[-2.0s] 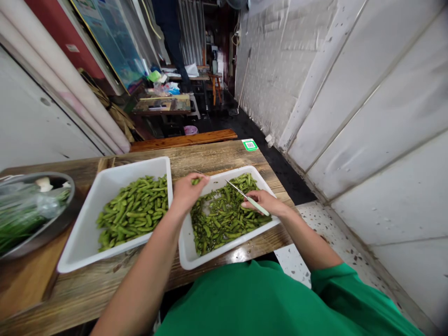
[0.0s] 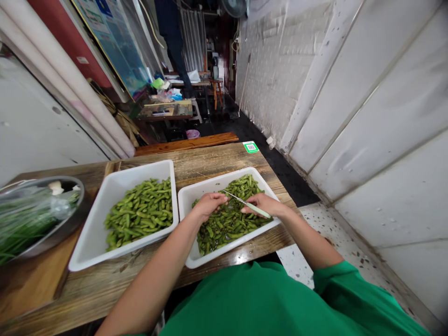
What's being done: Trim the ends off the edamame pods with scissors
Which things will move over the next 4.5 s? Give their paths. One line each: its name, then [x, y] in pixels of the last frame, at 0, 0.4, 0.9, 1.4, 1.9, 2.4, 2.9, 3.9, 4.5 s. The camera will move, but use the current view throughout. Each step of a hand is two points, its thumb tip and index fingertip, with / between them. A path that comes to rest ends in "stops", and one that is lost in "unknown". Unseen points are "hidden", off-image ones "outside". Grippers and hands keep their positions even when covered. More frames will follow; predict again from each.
scissors with pale green handles: [249, 205] [250, 199] [247, 201] [246, 205] [251, 195] [252, 196] [248, 202] stops
left hand: [230, 198]/[228, 200] [224, 190]/[219, 189] [229, 194]/[224, 191] [230, 201]/[227, 197] [237, 194]/[232, 194] [233, 197]/[234, 190] [229, 198]/[228, 195] [224, 191]/[225, 190] [229, 196]/[229, 199]
right hand: [243, 211]/[252, 214] [244, 206]/[246, 207] [242, 208]/[245, 210] [240, 212]/[250, 213] [245, 200]/[248, 201] [245, 201]/[249, 201] [243, 209]/[245, 209] [243, 208]/[247, 209] [243, 209]/[249, 212]

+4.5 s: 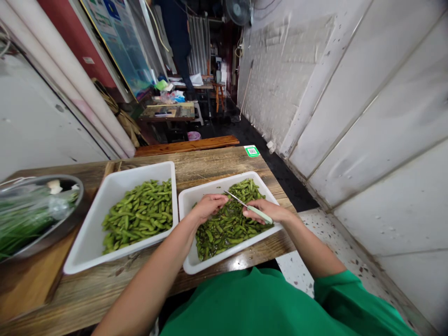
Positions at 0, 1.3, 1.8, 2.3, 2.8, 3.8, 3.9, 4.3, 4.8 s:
left hand: [231, 200]/[230, 203] [229, 195]/[231, 194] [232, 202]/[231, 199] [228, 199]/[229, 195] [228, 213]/[226, 211] [228, 199]/[227, 198] [228, 199]/[228, 197] [230, 196]/[228, 197] [220, 191]/[217, 194]

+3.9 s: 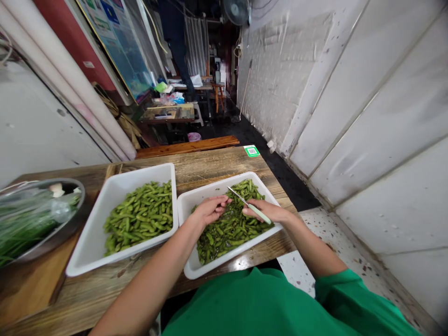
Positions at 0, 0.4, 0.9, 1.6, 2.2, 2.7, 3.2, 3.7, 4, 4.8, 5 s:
left hand: [228, 200]/[227, 198] [229, 197]/[228, 197] [220, 192]/[217, 195] [224, 208]/[225, 207] [231, 196]/[229, 193] [233, 199]/[230, 198] [222, 191]/[221, 193] [229, 195]/[228, 197] [229, 196]/[227, 201] [160, 191]/[154, 186] [195, 197]/[198, 193]

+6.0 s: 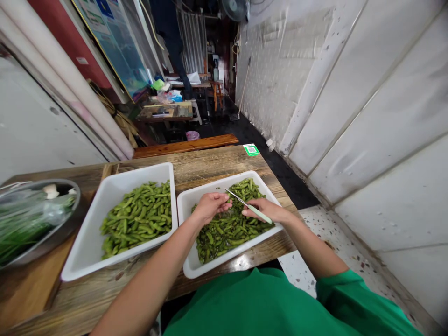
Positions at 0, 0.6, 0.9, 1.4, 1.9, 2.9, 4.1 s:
left hand: [231, 197]/[230, 199] [229, 199]/[227, 200] [223, 194]/[221, 194] [227, 197]/[223, 198] [217, 200]/[217, 202] [225, 204]/[224, 202] [223, 193]/[220, 197]

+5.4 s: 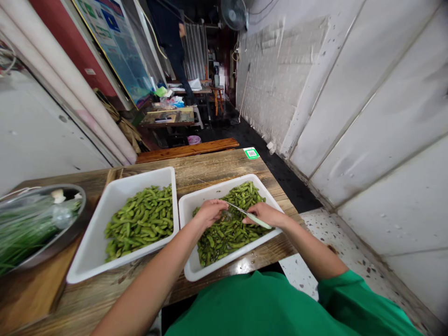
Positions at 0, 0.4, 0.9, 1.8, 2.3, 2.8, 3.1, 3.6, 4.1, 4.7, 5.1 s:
scissors with pale green handles: [250, 216] [255, 201] [258, 194] [257, 197] [253, 205] [248, 208] [249, 209] [263, 190] [260, 192] [250, 210] [250, 210]
left hand: [231, 206]/[228, 206] [223, 197]/[220, 200] [243, 208]/[242, 207] [241, 198]/[238, 202] [228, 196]/[226, 196] [233, 201]/[229, 203] [229, 201]/[226, 200] [233, 202]/[234, 202] [244, 197]/[243, 198] [232, 204]/[230, 205] [228, 206]/[225, 205]
right hand: [243, 225]/[253, 224] [246, 207]/[250, 209] [250, 198]/[251, 198] [249, 201]/[252, 201] [247, 206]/[247, 215] [242, 214]/[253, 221] [244, 218]/[255, 218] [258, 192]/[256, 195] [254, 196]/[256, 201] [246, 219]/[250, 219] [245, 220]/[251, 220]

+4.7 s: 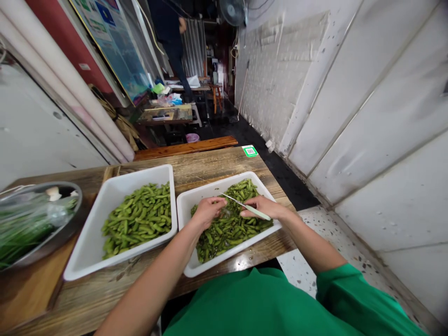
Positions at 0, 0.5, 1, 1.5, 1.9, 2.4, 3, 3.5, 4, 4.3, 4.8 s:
scissors with pale green handles: [247, 207] [247, 207] [245, 206] [246, 210] [246, 207] [246, 208] [239, 211] [239, 212] [242, 210] stops
green edamame pod: hidden hidden hidden hidden hidden [223, 210] [213, 205] [213, 207] [216, 205] [219, 209] hidden
right hand: [243, 216]/[247, 216] [242, 216]/[249, 217] [239, 213]/[249, 215] [242, 219]/[247, 219] [242, 216]/[245, 216] [241, 217]/[244, 217] [235, 223]/[241, 221] [234, 222]/[245, 221] [237, 221]/[240, 218] stops

